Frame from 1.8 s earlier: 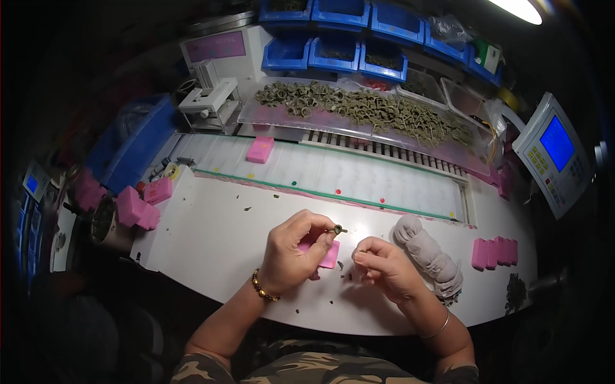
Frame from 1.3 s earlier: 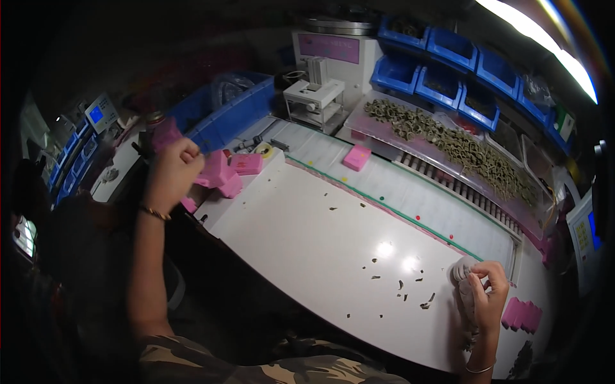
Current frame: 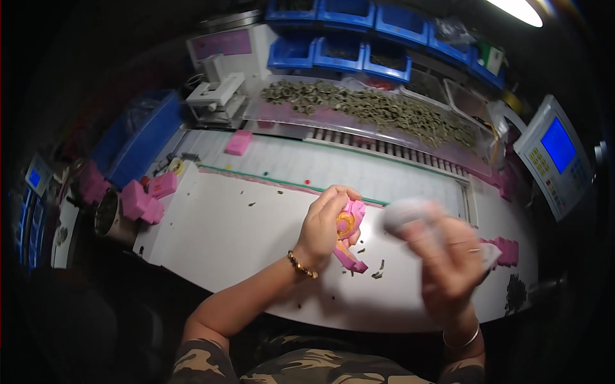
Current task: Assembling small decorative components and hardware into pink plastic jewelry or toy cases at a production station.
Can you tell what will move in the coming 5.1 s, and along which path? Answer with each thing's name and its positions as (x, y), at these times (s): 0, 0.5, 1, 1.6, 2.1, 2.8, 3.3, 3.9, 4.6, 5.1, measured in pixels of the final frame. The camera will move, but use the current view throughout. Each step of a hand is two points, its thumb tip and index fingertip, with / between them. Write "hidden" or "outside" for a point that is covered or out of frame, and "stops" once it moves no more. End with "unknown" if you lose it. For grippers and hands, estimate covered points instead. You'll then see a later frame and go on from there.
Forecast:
pink rubber mold case: (349, 233) (357, 246) (353, 221) (373, 258) (263, 148) stops
gray wrapped cloth pouch: (428, 230) (391, 265) (413, 255) (427, 257) stops
pink rubber mold case: hidden hidden hidden hidden hidden hidden (446, 184) (355, 269) (338, 272) (341, 281)
olive green wax ring: hidden hidden hidden hidden hidden hidden hidden hidden (340, 278) (352, 261)
left hand: (341, 194)/(352, 196) (349, 207)/(353, 203) (339, 189)/(350, 201) (353, 279)/(364, 249) (266, 158)/(253, 148) (329, 237)/(330, 220) (340, 247)/(342, 233) (340, 287)/(352, 260) (322, 268)/(329, 266) (335, 314)/(348, 272)
right hand: (414, 256)/(401, 233) (384, 276)/(365, 253) (399, 258)/(394, 231) (382, 261)/(380, 245) (442, 228)/(446, 206) (440, 164)/(453, 151) (435, 195)/(453, 170) (359, 293)/(365, 263) (348, 297)/(344, 294) (351, 325)/(348, 318)

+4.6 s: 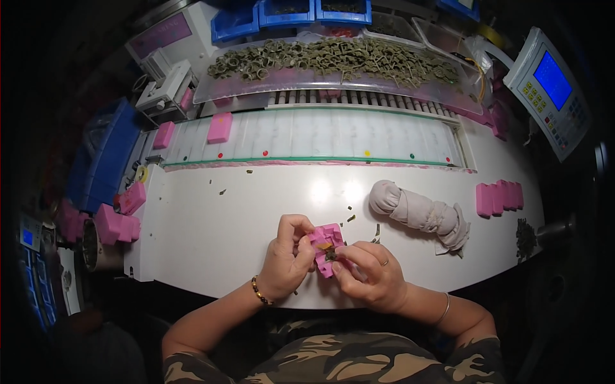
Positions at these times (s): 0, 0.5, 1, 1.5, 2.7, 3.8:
gray wrapped cloth pouch: (418, 212) (418, 212) (418, 212) (418, 212) (430, 223) (443, 215)
pink rubber mold case: (327, 248) (332, 256) (330, 251) (332, 247) (332, 240) (351, 258)
olive green wax ring: (331, 253) (339, 232) (347, 211) (355, 189) (351, 186) (352, 185)
smaller pink and blue mold insert: hidden hidden hidden (346, 189) (342, 185) (326, 182)
left hand: (309, 245)/(317, 241) (333, 293)/(339, 245) (332, 286)/(336, 236) (337, 279)/(338, 228) (337, 268)/(338, 227) (321, 170)/(336, 169)
right hand: (344, 272)/(338, 270) (354, 302)/(348, 296) (338, 286)/(333, 270) (366, 204)/(361, 166) (410, 231)/(392, 210) (363, 188)/(362, 183)

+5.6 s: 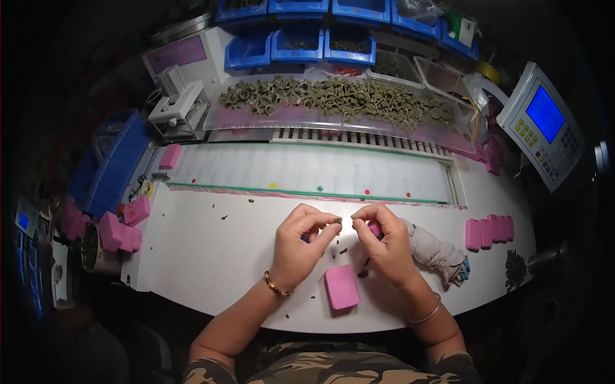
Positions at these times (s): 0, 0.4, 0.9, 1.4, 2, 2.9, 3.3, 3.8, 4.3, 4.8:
olive green wax ring: (337, 221) (338, 226) (339, 240) (322, 200) (326, 111) hidden hidden hidden hidden hidden
larger pink and blue mold insert: (375, 229) (374, 229) (378, 223) (381, 218) (360, 223) (354, 226) (370, 237) (356, 264) (359, 278) (362, 269)
smaller pink and blue mold insert: (306, 237) hidden hidden hidden hidden (271, 93) (335, 228) (341, 262) (349, 276) (349, 266)
left hand: (336, 228)/(337, 221) (328, 218)/(334, 215) (336, 231)/(337, 226) (320, 188)/(320, 188) (321, 103)/(320, 102) (278, 99)/(284, 77) (329, 231)/(336, 219) (339, 269)/(333, 249) (334, 286)/(343, 283) (338, 278)/(331, 250)
right hand: (352, 229)/(355, 222) (350, 228)/(348, 219) (343, 238)/(349, 232) (363, 222)/(361, 210) (368, 218)/(355, 211) (357, 232)/(351, 221) (371, 245)/(377, 224) (360, 274)/(368, 257) (363, 280)/(365, 267) (364, 273)/(366, 259)

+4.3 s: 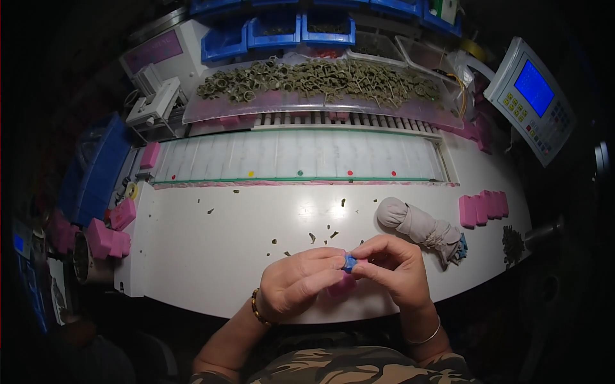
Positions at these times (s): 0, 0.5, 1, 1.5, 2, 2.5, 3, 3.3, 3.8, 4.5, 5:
pink rubber mold case: (336, 286) (336, 286) (336, 286) (336, 286) (336, 286) (336, 286) (336, 286) (342, 273) (340, 263) (335, 255) (335, 253)
larger pink and blue mold insert: (354, 263) (356, 253) (348, 245) (406, 195) (407, 216) (396, 199) (392, 203) (395, 209) (367, 258) (361, 271) hidden
smaller pink and blue mold insert: (343, 262) (342, 251) (345, 257) (396, 213) (402, 227) (389, 213) (387, 220) (393, 223) (368, 274) (356, 283) hidden
left hand: (328, 274)/(337, 270) (332, 265)/(321, 236) (343, 265)/(342, 253) (334, 266)/(331, 245) (316, 267)/(312, 247) (316, 269)/(312, 251) (313, 269)/(310, 253) (334, 294)/(335, 265) (342, 289)/(326, 260) (342, 278)/(330, 255) (349, 275)/(332, 255)
right hand: (358, 265)/(359, 252) (358, 258)/(360, 243) (345, 268)/(349, 232) (395, 219)/(404, 187) (402, 234)/(406, 214) (391, 223)/(388, 201) (392, 228)/(397, 211) (391, 230)/(397, 203) (363, 286)/(368, 240) (352, 289)/(359, 255) (334, 270)/(344, 251)

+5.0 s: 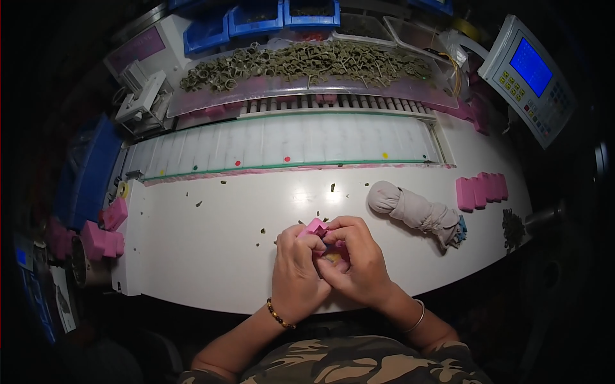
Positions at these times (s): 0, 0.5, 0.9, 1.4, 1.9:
pink rubber mold case: (323, 240) (327, 246) (331, 248) (337, 252) (329, 244)
left hand: (339, 263)/(320, 243) (336, 264)/(329, 248) (341, 266)/(330, 249) (342, 284)/(348, 267) (325, 260)/(317, 247)
right hand: (323, 258)/(332, 238) (328, 263)/(338, 244) (327, 265)/(343, 239) (331, 273)/(353, 237) (331, 269)/(332, 222)

